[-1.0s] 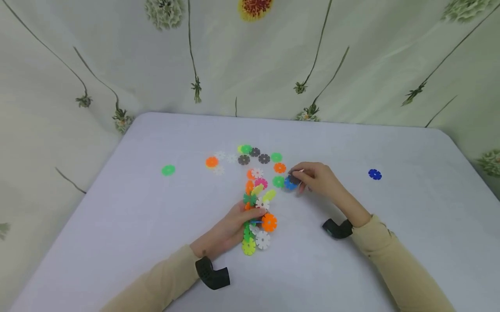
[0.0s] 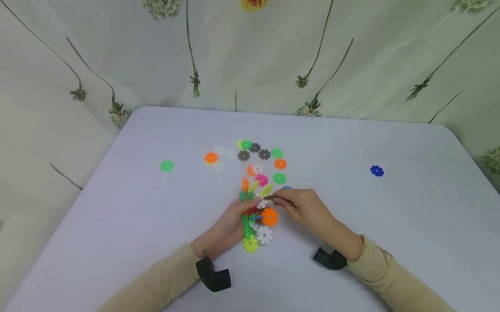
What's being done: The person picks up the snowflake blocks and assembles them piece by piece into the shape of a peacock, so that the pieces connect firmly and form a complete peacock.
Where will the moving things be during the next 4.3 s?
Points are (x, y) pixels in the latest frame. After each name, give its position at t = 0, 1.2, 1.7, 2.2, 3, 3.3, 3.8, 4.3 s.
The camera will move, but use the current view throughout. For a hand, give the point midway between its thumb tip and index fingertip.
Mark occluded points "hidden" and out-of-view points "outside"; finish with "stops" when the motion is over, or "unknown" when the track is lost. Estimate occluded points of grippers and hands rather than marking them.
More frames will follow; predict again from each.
multicolored snowflake block assembly: (257, 215) (265, 215) (260, 211) (258, 213) (261, 223) (260, 222) (258, 225) (261, 221)
dark gray snowflake disc: (270, 198) (278, 201) (274, 195) (272, 197) (281, 215) (278, 217) (276, 226) (280, 219)
light blue snowflake disc: (287, 189) (288, 194) (286, 200) (273, 205) (274, 197) (272, 199) (273, 207) (272, 202)
left hand: (251, 193) (261, 200) (253, 192) (251, 194) (261, 209) stops
right hand: (262, 202) (277, 195) (274, 198) (267, 211) (266, 195) (265, 196) (265, 202) (265, 196)

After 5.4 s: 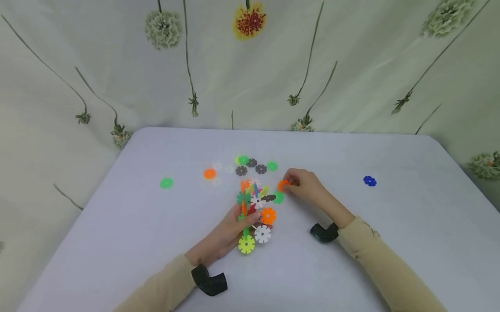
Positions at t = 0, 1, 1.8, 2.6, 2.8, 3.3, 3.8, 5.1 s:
dark gray snowflake disc: (269, 198) (267, 205) (265, 196) (260, 194) (262, 194) (260, 192) stops
light blue snowflake disc: (255, 189) (257, 193) (253, 188) (248, 187) (250, 187) (248, 190) (245, 186) (242, 189)
orange snowflake disc: (283, 185) (272, 215) (270, 204) (266, 201) (267, 200) (263, 202) (261, 197) (262, 195)
green snowflake disc: (279, 198) (279, 198) (279, 198) (277, 202) (270, 202) (268, 204) (265, 201) (268, 197)
green snowflake disc: (272, 166) (272, 166) (272, 166) (272, 166) (272, 166) (272, 166) (272, 166) (275, 204)
left hand: (248, 203) (251, 210) (247, 201) (245, 202) (246, 201) (245, 202) (244, 199) (240, 196)
right hand: (273, 186) (265, 218) (268, 188) (268, 206) (264, 209) (258, 214) (268, 171) (262, 209)

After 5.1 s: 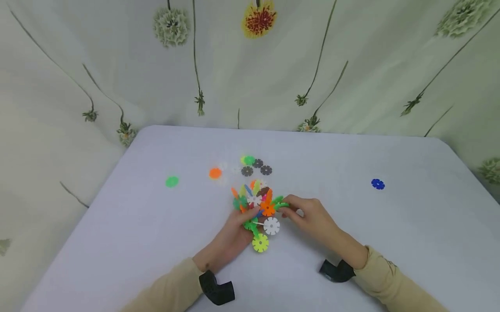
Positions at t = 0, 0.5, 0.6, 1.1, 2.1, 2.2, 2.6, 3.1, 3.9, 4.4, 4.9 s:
multicolored snowflake block assembly: (259, 213) (258, 217) (257, 218) (256, 221) (250, 204) (249, 204) (251, 204) (253, 207) (255, 209) (255, 210) (238, 190)
light blue snowflake disc: (248, 190) (245, 194) (245, 195) (244, 197) (234, 187) (234, 187) (236, 186) (241, 187) (246, 187) (246, 186) (227, 168)
green snowflake disc: (278, 199) (276, 201) (276, 202) (274, 205) (266, 186) (265, 185) (268, 186) (272, 192) (275, 196) (275, 198) hidden
green snowflake disc: (282, 205) (280, 210) (279, 211) (273, 215) (270, 194) (271, 194) (273, 196) (275, 200) hidden hidden hidden
dark gray snowflake disc: (266, 170) (266, 170) (266, 170) (266, 170) (275, 183) (280, 191) (283, 206) (281, 205) (277, 210) (274, 214) (258, 191)
left hand: (247, 197) (253, 205) (253, 205) (251, 202) (244, 200) (244, 201) (246, 202) (245, 202) (248, 204) (249, 205) (233, 187)
right hand: (269, 211) (268, 215) (267, 216) (270, 219) (267, 184) (271, 191) (276, 207) (272, 209) (269, 213) (266, 218) (270, 192)

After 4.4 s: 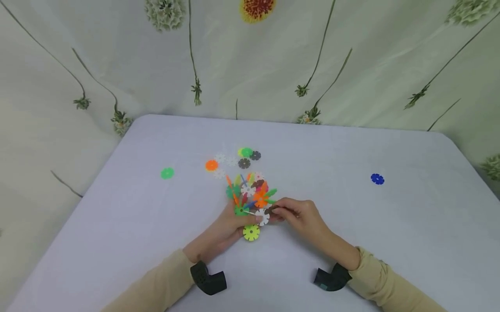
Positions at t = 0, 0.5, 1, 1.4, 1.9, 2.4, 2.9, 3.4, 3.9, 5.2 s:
multicolored snowflake block assembly: (251, 204) (234, 184) (226, 182) (236, 189) (243, 196) (247, 198) (249, 200) (222, 182) (222, 182) (236, 191)
dark gray snowflake disc: hidden hidden hidden hidden hidden (253, 180) (256, 182) (219, 163) (218, 162) (235, 172)
light blue snowflake disc: (242, 179) (223, 161) (213, 164) (222, 169) (231, 173) (237, 176) (240, 178) (205, 167) (203, 167) (220, 172)
dark gray snowflake disc: (270, 209) (255, 184) (247, 182) (257, 187) (266, 201) (269, 207) (255, 192) (242, 177) (243, 178) (258, 194)
pink snowflake disc: (262, 188) (262, 188) (263, 192) (280, 209) (271, 216) (271, 219) (271, 218) (245, 187) (247, 185) (263, 204)
dark gray snowflake disc: (255, 155) (255, 155) (255, 155) (255, 155) (255, 155) (255, 155) (255, 155) (255, 155) (256, 158) (258, 213)
left hand: (246, 199) (229, 180) (226, 180) (234, 187) (243, 195) (247, 198) (248, 199) (219, 181) (221, 180) (238, 190)
right hand: (262, 213) (267, 186) (252, 192) (269, 210) (260, 215) (260, 215) (262, 209) (255, 173) (247, 159) (247, 213)

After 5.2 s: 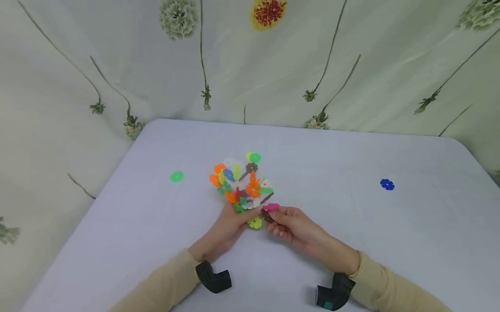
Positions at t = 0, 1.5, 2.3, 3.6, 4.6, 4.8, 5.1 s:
multicolored snowflake block assembly: (245, 194) (251, 190) (251, 192) (245, 200) (222, 182) (224, 183) (227, 182)
dark gray snowflake disc: (244, 175) hidden (243, 170) (237, 188) (204, 170) (206, 168) (210, 168)
light blue snowflake disc: (229, 175) (235, 170) (229, 176) (219, 193) (194, 183) (197, 181) (200, 181)
dark gray snowflake disc: (267, 198) (272, 189) (272, 187) hidden (236, 164) (239, 164) (242, 167)
pink snowflake disc: (271, 207) (275, 197) (278, 194) (277, 197) (244, 166) (246, 168) (250, 170)
dark gray snowflake disc: (267, 216) (272, 206) (277, 204) (278, 206) (249, 174) (252, 174) (255, 177)
dark blue snowflake disc: (388, 185) hidden (281, 217) (274, 212) (255, 182) (257, 182) (261, 185)
white snowflake disc: (266, 184) (266, 184) (266, 184) (266, 184) (267, 183) (273, 186) (268, 196)
left hand: (247, 193) (248, 196) (253, 201) (247, 200) (228, 185) (231, 185) (233, 185)

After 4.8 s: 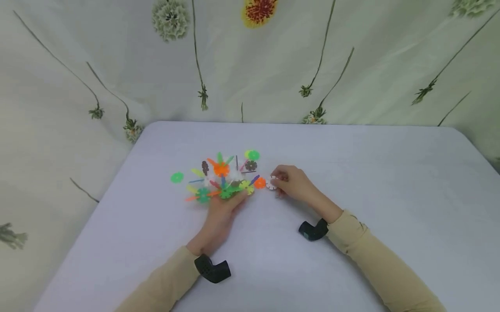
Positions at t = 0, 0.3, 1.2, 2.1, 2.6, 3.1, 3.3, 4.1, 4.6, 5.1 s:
multicolored snowflake block assembly: (222, 181) (225, 181) (231, 186) (263, 175) (312, 163) (309, 160) stops
dark gray snowflake disc: (205, 167) (208, 168) (218, 175) (249, 159) (296, 150) hidden hidden hidden hidden hidden
light blue snowflake disc: (196, 180) (199, 181) (205, 185) (237, 168) (288, 159) (290, 153) stops
dark gray snowflake disc: (237, 162) (240, 165) (253, 176) (283, 163) (325, 151) hidden hidden hidden hidden hidden
pink snowflake disc: (244, 166) (248, 168) (260, 178) (289, 167) (332, 154) stops
dark gray snowflake disc: (249, 172) (253, 174) (263, 186) (292, 175) (335, 161) stops
dark blue snowflake disc: (255, 179) (258, 182) (265, 193) (293, 185) (338, 170) stops
white snowflake disc: (272, 183) (267, 193) (267, 201) (293, 194) (337, 177) stops
green snowflake disc: (177, 178) (177, 178) (177, 178) (177, 178) (177, 178) (177, 178) (177, 178) (170, 175) (232, 191) (246, 201)
orange snowflake disc: (260, 183) (260, 183) (260, 183) (260, 183) (260, 183) (260, 183) (260, 183) (270, 185) (278, 188) (281, 194)
left hand: (230, 184) (232, 184) (243, 190) (249, 194) (228, 183) (171, 166) (158, 166) (165, 173) (220, 190) (236, 202)
right hand: (260, 181) (258, 188) (259, 196) (287, 189) (330, 172) unknown

